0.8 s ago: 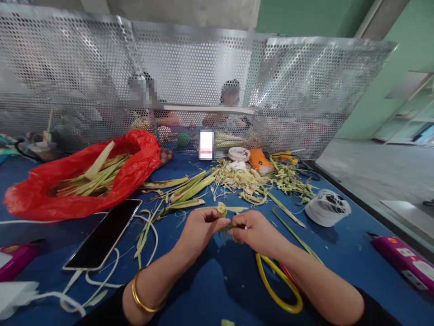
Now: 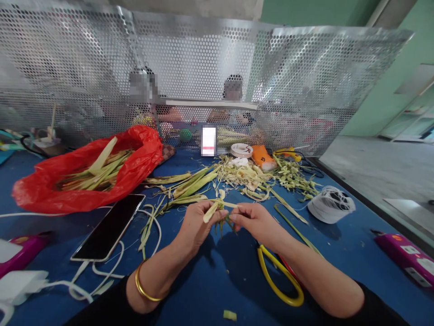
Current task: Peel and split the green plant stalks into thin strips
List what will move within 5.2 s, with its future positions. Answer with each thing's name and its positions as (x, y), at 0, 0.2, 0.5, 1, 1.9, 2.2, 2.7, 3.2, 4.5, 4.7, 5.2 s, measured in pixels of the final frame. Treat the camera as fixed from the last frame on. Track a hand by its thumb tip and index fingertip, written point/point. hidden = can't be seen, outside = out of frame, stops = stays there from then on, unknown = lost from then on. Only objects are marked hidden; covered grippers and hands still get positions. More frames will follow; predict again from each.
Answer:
knotted pale green leaf strips: (221, 209) (220, 209) (219, 209) (220, 207) (223, 212) (223, 210) (220, 212) (220, 212) (228, 218) (229, 219) (233, 221)
left hand: (231, 212)/(222, 218) (232, 213)/(224, 217) (231, 209)/(221, 216) (230, 209)/(221, 215) (233, 211)/(229, 213) (233, 213)/(228, 214) (228, 211)/(223, 215) (230, 210)/(226, 212) (234, 215)/(235, 217) (233, 213)/(233, 215) (243, 225)/(241, 217)
right hand: (230, 216)/(235, 228) (231, 218)/(235, 228) (229, 219)/(233, 230) (228, 213)/(229, 222) (225, 223)/(228, 233) (223, 219)/(224, 231) (219, 221)/(225, 237) (221, 223)/(224, 238) (228, 207)/(233, 215) (249, 186)/(248, 184) (232, 206)/(235, 213)

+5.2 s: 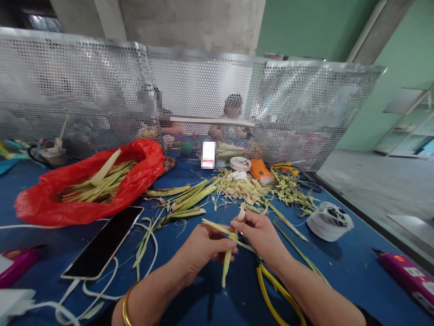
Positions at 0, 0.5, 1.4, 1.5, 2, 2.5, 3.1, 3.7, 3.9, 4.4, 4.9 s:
knotted pale green leaf strips: (233, 237) (229, 228) (228, 228) (228, 227) (229, 233) (230, 238) (231, 224) (233, 249) (236, 252) (226, 232) (225, 227)
left hand: (242, 242)/(240, 233) (235, 234)/(231, 223) (230, 224)/(230, 227) (229, 222)/(227, 227) (236, 234)/(234, 242) (234, 244)/(232, 252) (225, 216)/(226, 223) (237, 241)/(236, 257) (239, 246)/(234, 274) (226, 229)/(228, 243) (227, 229)/(229, 236)
right hand: (232, 221)/(234, 228) (237, 213)/(235, 224) (231, 236)/(238, 249) (229, 237)/(237, 250) (231, 220)/(235, 227) (235, 219)/(233, 211) (232, 218)/(238, 227) (237, 223)/(235, 217) (230, 232)/(235, 237) (231, 241)/(225, 245) (232, 238)/(224, 236)

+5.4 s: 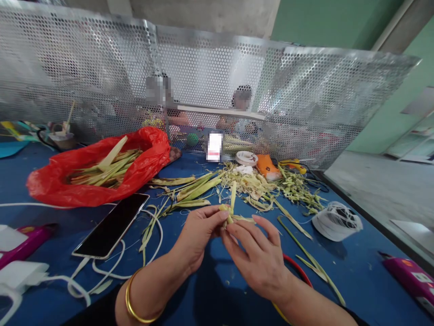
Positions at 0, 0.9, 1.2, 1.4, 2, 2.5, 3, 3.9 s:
knotted pale green leaf strips: (229, 216) (231, 215) (228, 214) (235, 222) (234, 219) (232, 215) (233, 217) (233, 220)
left hand: (235, 213)/(234, 215) (235, 214)/(233, 209) (234, 220)/(235, 213) (243, 229)/(247, 224) (241, 223)/(241, 220) (241, 219)/(242, 215) (241, 222)/(244, 218) (236, 225)/(229, 220)
right hand: (232, 241)/(220, 232) (235, 217)/(237, 219) (240, 227)/(229, 226) (243, 217)/(241, 219) (243, 210)/(244, 206) (243, 210)/(242, 218) (247, 210)/(239, 210) (238, 219)/(239, 224)

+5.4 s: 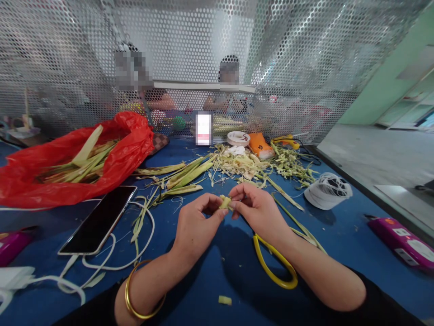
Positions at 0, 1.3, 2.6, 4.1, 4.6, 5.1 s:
knotted pale green leaf strips: (225, 203) (236, 222) (230, 219) (212, 190) stops
left hand: (226, 209)/(225, 208) (238, 225)/(237, 233) (241, 218)/(236, 238) (224, 195)/(228, 192) (227, 198)/(225, 189) (226, 199)/(221, 191)
right hand: (230, 203)/(230, 198) (226, 208)/(229, 211) (226, 200)/(223, 200) (220, 201)/(221, 213) (219, 202)/(220, 208) (219, 204)/(222, 215)

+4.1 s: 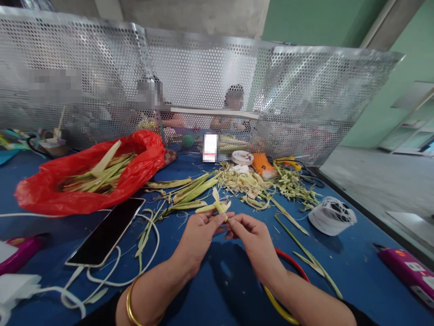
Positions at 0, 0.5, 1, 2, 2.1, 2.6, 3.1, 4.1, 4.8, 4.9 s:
knotted pale green leaf strips: (220, 207) (221, 210) (219, 210) (223, 211) (225, 213) (223, 217) (224, 217) (227, 229) (228, 230) (233, 238)
left hand: (231, 213)/(234, 210) (234, 216)/(232, 207) (233, 217)/(227, 209) (227, 210)/(222, 203) (229, 211)/(226, 206) (231, 217)/(231, 215) (231, 220)/(230, 218) (237, 227)/(234, 234) (238, 232)/(236, 238) (241, 241)/(241, 247)
right hand: (227, 219)/(227, 230) (226, 219)/(227, 226) (226, 221)/(228, 232) (231, 216)/(232, 214) (231, 216)/(231, 218) (232, 221)/(232, 231) (229, 220)/(231, 218) (234, 222)/(233, 217) (233, 220)/(230, 217) (230, 225)/(229, 226)

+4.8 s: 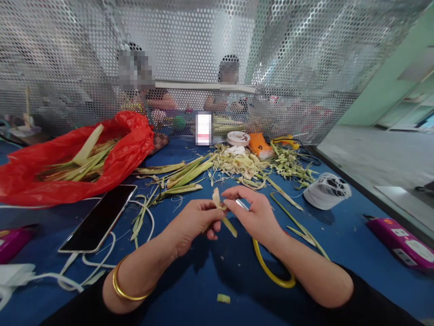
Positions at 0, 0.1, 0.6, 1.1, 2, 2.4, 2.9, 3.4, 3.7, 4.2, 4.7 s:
knotted pale green leaf strips: (221, 211) (226, 219) (227, 212) (218, 192) (213, 193) (217, 202) (214, 197) (216, 200) (216, 202) (216, 201) (221, 208)
left hand: (231, 212)/(229, 218) (234, 221)/(234, 226) (233, 203)/(237, 214) (225, 197)/(227, 185) (221, 196)/(221, 188) (223, 195)/(221, 200) (219, 190)/(220, 193) (217, 189)/(217, 198) (217, 192)/(217, 196) (213, 187)/(215, 191) (228, 200)/(226, 210)
right hand: (226, 201)/(223, 198) (223, 206)/(222, 207) (235, 192)/(232, 187) (216, 207)/(217, 220) (227, 200)/(231, 201) (227, 207)/(242, 224) (226, 205)/(235, 222) (222, 203)/(224, 213) (222, 203)/(224, 213) (223, 203)/(223, 213) (224, 198)/(224, 201)

